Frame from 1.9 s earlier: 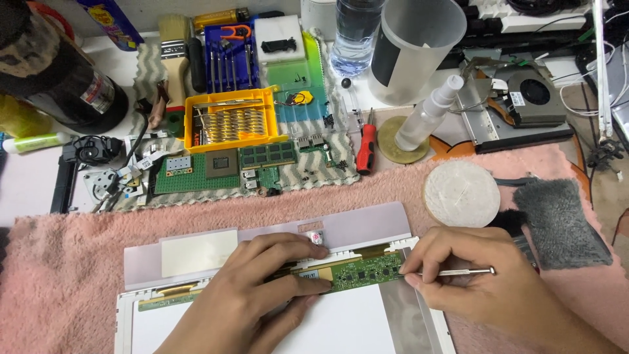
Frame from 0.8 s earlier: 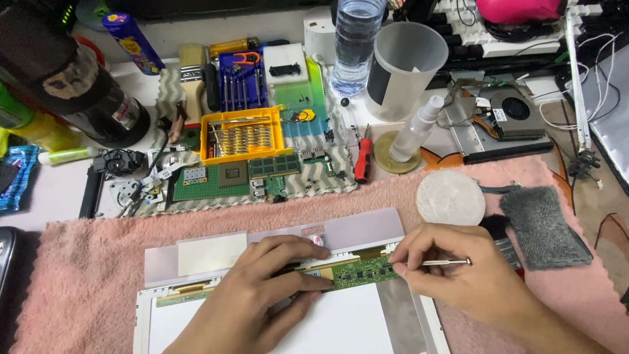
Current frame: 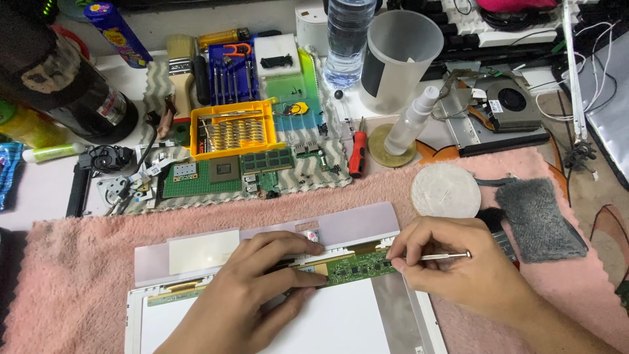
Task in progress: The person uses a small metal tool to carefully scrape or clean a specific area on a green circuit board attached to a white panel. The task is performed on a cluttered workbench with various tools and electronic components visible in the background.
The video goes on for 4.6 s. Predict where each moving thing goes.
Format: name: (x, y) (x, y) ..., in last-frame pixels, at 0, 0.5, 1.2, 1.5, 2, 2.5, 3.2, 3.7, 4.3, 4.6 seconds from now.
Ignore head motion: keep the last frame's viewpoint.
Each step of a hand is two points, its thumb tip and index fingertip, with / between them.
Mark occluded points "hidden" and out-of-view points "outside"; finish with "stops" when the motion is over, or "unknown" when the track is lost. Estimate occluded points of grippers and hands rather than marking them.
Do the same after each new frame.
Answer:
small silver precision screwdriver: (429, 257) (427, 262) (421, 243) (424, 248) (421, 249) (420, 249) (421, 248) (421, 250) stops
right hand: (396, 265)/(415, 268) (393, 272)/(411, 275) (393, 254)/(404, 232) (394, 259)/(408, 233) (391, 260)/(410, 238) (390, 260)/(411, 237) (390, 260)/(413, 241) (389, 259)/(412, 249) (388, 266)/(410, 261) (390, 266)/(409, 261)

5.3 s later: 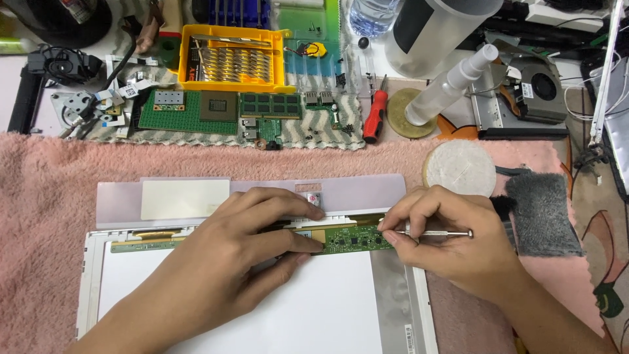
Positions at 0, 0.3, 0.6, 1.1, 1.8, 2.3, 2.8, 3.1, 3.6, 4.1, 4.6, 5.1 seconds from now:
small silver precision screwdriver: (430, 233) (430, 233) (430, 233) (430, 233) (430, 232) (429, 231) (431, 232) (432, 231) (434, 236) (433, 237) (432, 240) (427, 248)
right hand: (390, 239)/(416, 239) (389, 237)/(418, 236) (390, 238)/(417, 237) (391, 240)/(419, 235) (389, 240)/(417, 233) (388, 238)/(417, 231) (391, 239)/(419, 234) (392, 238)/(422, 235) (392, 243)/(421, 241) (390, 243)/(418, 241) (390, 245)/(421, 247) (381, 245)/(406, 252)

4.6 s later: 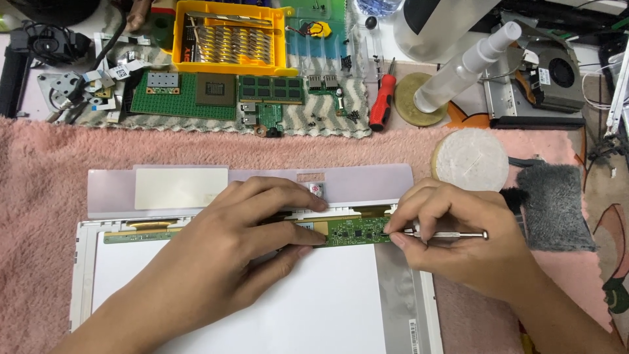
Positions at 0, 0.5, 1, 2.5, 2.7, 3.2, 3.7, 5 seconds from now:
small silver precision screwdriver: (440, 234) (435, 242) (435, 240) (399, 237) (404, 236) (418, 231) (414, 237) (421, 234)
left hand: (310, 253)/(319, 244) (313, 253)/(324, 243) (314, 250)/(324, 241) (315, 244)/(319, 236) stops
right hand: (395, 239)/(428, 242) (386, 239)/(413, 247) (387, 236)/(420, 247) (387, 244)/(383, 234) (385, 243)/(396, 256) (387, 235)/(409, 256) (389, 244)/(416, 267) (395, 238)/(418, 266)

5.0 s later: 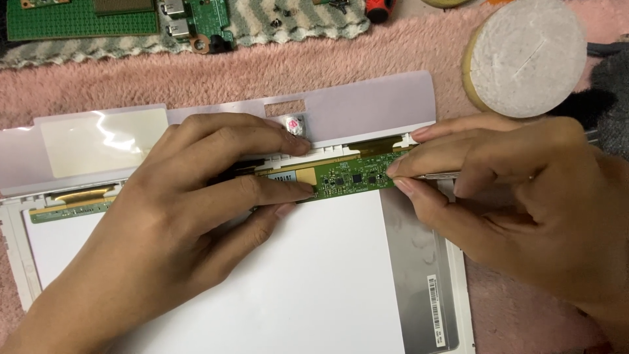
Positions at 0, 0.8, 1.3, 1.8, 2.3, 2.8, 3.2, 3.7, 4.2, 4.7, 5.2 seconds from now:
small silver precision screwdriver: (445, 176) (415, 178) (449, 162) (438, 168) (438, 175) (433, 174) (433, 171) (437, 175) (436, 176) (437, 175) (473, 146)
right hand: (407, 185)/(440, 219) (406, 191)/(416, 186) (404, 176)/(427, 146) (411, 191)/(414, 147) (413, 189)/(419, 145) (407, 190)/(412, 139) (406, 191)/(414, 135) (404, 188)/(396, 167) (405, 187)/(451, 186) (400, 186)/(451, 180) (408, 162)/(452, 154)

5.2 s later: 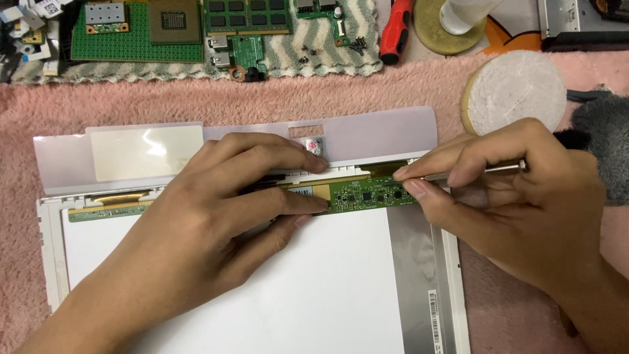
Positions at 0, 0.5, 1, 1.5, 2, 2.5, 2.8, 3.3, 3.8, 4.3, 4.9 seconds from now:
small silver precision screwdriver: (472, 172) (470, 173) (469, 175) (459, 175) stops

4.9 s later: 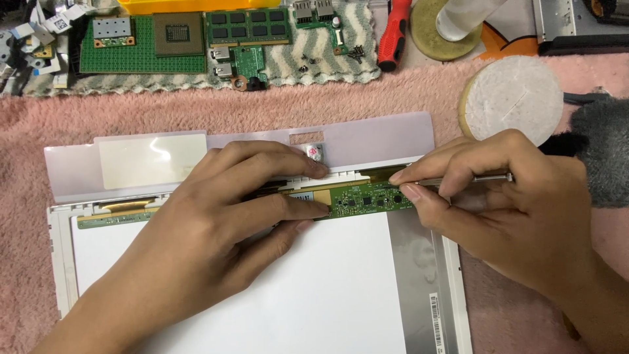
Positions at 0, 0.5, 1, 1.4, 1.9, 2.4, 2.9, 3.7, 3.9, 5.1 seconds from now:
small silver precision screwdriver: (454, 180) (451, 180) (450, 181) (448, 180) (455, 176) (458, 179) (449, 170) (460, 170) (452, 174) (465, 169)
left hand: (308, 225)/(321, 211) (309, 225)/(318, 213) (308, 225)/(321, 212) (309, 225)/(321, 212) (324, 254)/(326, 226) (348, 219)/(317, 209) (351, 230)/(334, 200) (356, 216)/(340, 193) (356, 215)/(338, 191) (352, 212)/(339, 185)
right hand: (409, 189)/(447, 184) (409, 191)/(446, 187) (405, 190)/(445, 189) (404, 191)/(442, 190) (404, 195)/(434, 191) (406, 200)/(438, 198) (404, 196)/(427, 189) (404, 192)/(435, 190) (401, 195)/(435, 193) (413, 191)/(454, 186)

